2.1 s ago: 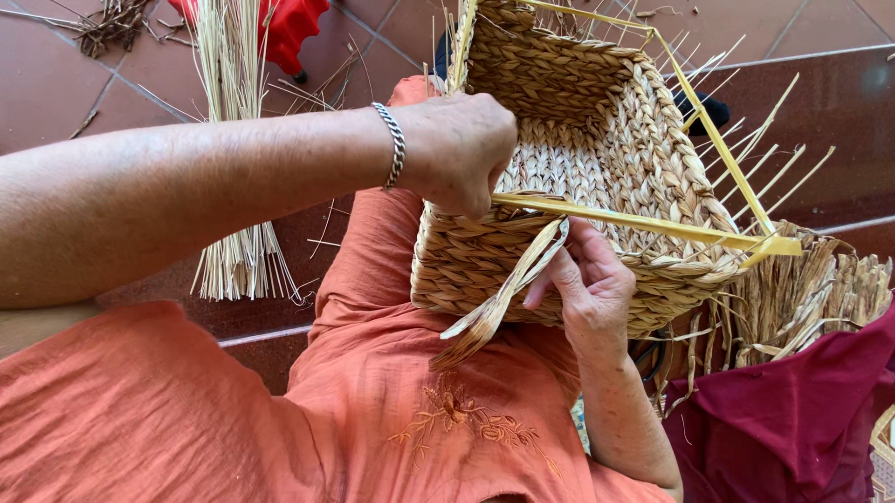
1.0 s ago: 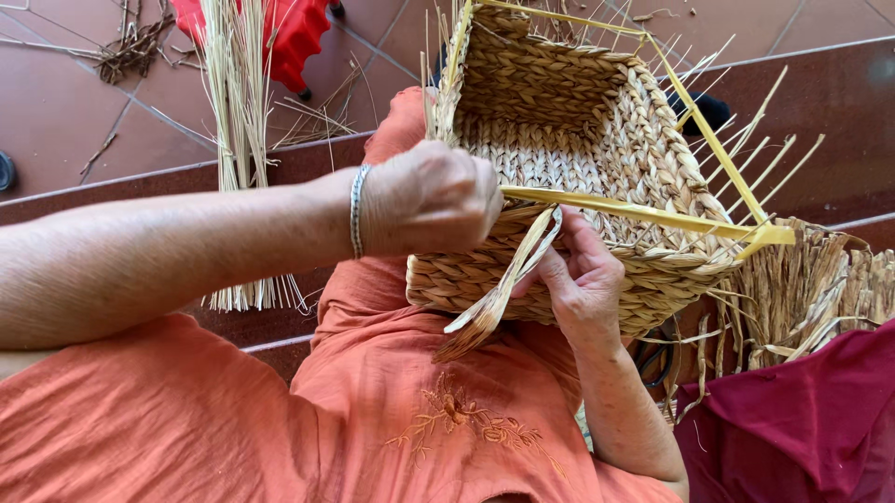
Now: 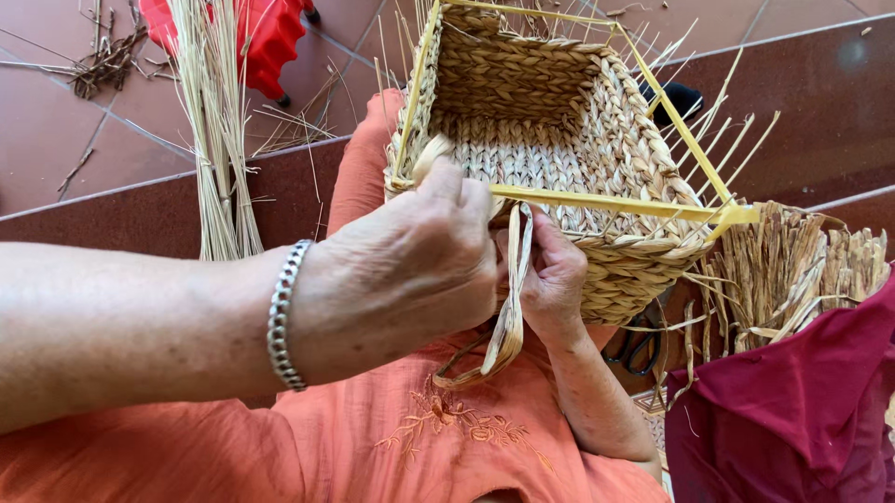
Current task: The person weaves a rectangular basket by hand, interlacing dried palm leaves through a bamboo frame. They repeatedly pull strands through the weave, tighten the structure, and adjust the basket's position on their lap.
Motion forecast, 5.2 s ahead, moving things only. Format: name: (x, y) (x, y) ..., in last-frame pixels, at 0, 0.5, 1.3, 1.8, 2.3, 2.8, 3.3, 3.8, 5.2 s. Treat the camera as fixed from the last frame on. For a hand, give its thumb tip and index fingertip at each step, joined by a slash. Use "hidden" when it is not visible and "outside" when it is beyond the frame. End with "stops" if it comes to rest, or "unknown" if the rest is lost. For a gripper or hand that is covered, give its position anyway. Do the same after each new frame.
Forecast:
rectangular woven basket with bamboo frame: (548, 168) (544, 169) (531, 169) (533, 164) (535, 163) (533, 164) (522, 156) (515, 159) (508, 159)
dried palm leaf weaving strands: (510, 300) (497, 271) (526, 216) (458, 217) (438, 236) (434, 223) (437, 240) (388, 220) (398, 169)
left hand: (405, 230)/(400, 239) (342, 273)/(329, 287) (467, 194)/(476, 209) (452, 209)/(493, 181) (490, 254)/(502, 207) (424, 217)/(407, 206) (423, 238)/(455, 224) (427, 212)/(426, 185) (434, 178)/(427, 154)
right hand: (503, 241)/(513, 202) (509, 233)/(518, 209) (525, 203)/(518, 185) (521, 208)/(513, 175) (498, 193)/(495, 181) (484, 189)/(491, 185) (493, 187)/(468, 178) (473, 204)/(472, 184) (465, 195)/(469, 186)

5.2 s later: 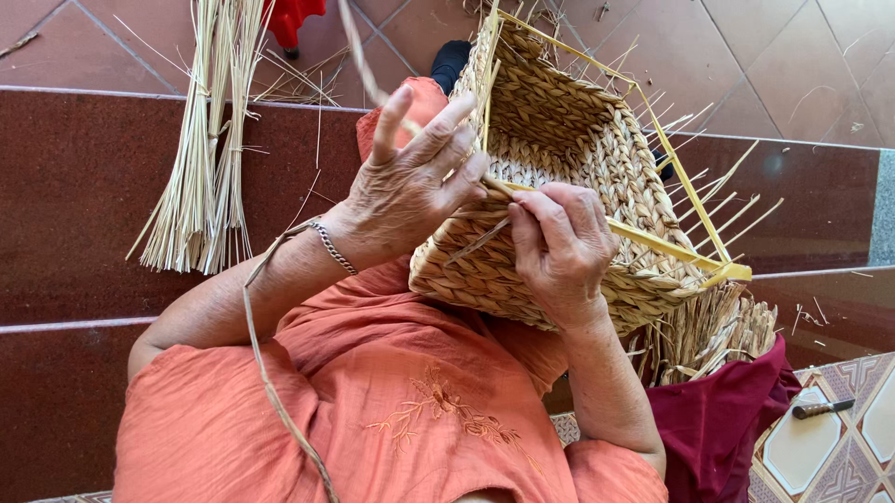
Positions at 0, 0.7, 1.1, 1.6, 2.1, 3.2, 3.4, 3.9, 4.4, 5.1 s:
dried palm leaf weaving strands: (454, 161) (433, 183) (440, 207) (404, 170) (493, 226) (476, 220) (483, 236) (495, 203) (470, 217) (470, 217)
left hand: (484, 178)/(487, 155) (425, 208)/(423, 195) (413, 251)/(415, 229) (284, 92)/(265, 82) (480, 238)/(505, 209) (499, 190)/(510, 191) (504, 187)/(502, 185) (525, 59)/(514, 54) (519, 181)/(517, 192) (506, 189)/(516, 192)
right hand: (512, 201)/(520, 194) (534, 184)/(558, 178) (520, 219)/(514, 201) (511, 208)/(523, 203) (519, 215)/(519, 219) (499, 228)/(505, 226) (485, 258)/(520, 239) (516, 223)/(527, 219) (503, 223)/(514, 202) (497, 220)/(511, 192)

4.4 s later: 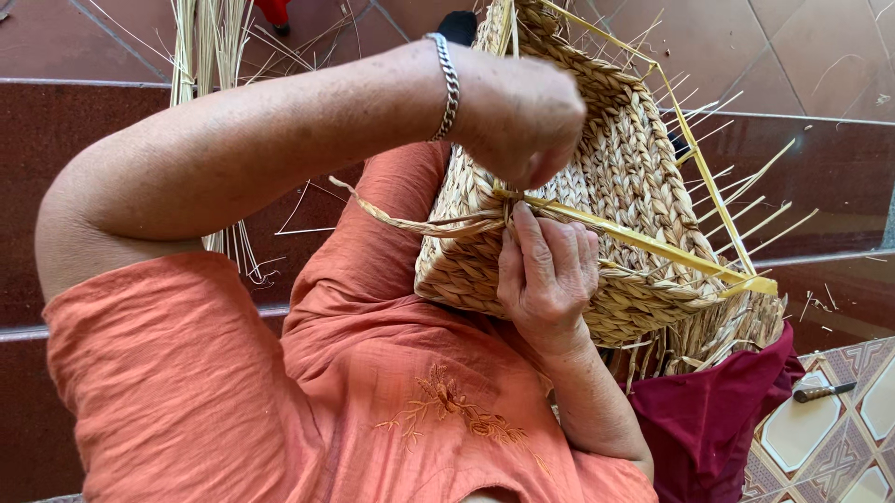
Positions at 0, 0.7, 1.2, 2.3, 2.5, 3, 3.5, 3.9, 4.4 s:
dried palm leaf weaving strands: (475, 221) (475, 219) (487, 213) (486, 211) (489, 212) (477, 229) (465, 239) (454, 226) (460, 217)
left hand: (528, 181)/(524, 192) (512, 188)/(524, 191) (506, 128)/(499, 123) (512, 156)/(499, 165) (513, 172)/(506, 162) (484, 181)/(492, 197) (467, 198)/(469, 207) (461, 175)/(482, 164) (470, 216)/(457, 184)
right hand: (510, 228)/(522, 207) (504, 224)/(519, 197) (531, 219)/(555, 180) (531, 213)/(540, 194) (533, 218)/(543, 197) (528, 230)/(542, 206) (543, 252)/(562, 218) (591, 234)/(599, 221) (564, 232)/(587, 203)

